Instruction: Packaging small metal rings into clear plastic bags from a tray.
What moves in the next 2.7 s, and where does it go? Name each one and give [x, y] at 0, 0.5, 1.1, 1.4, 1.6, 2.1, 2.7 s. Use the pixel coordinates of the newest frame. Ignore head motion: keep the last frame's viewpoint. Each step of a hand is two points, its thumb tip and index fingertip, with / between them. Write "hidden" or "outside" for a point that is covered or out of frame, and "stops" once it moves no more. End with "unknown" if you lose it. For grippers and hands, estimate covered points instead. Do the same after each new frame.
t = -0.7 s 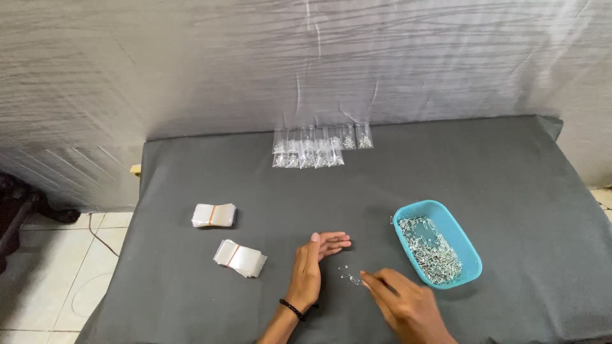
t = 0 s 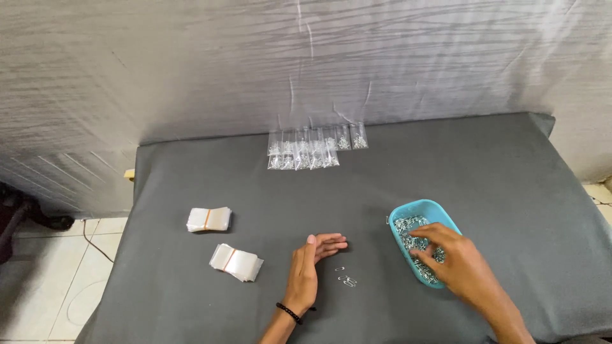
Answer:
pinch of small metal rings: hidden [416, 242] [428, 235] [348, 281] stops
right hand: [417, 257]/[411, 237] [423, 251]/[421, 241] [427, 247]/[425, 244] [359, 298]/[349, 283] [352, 304]/[341, 278] [417, 267]/[408, 237] [425, 245]/[418, 236]

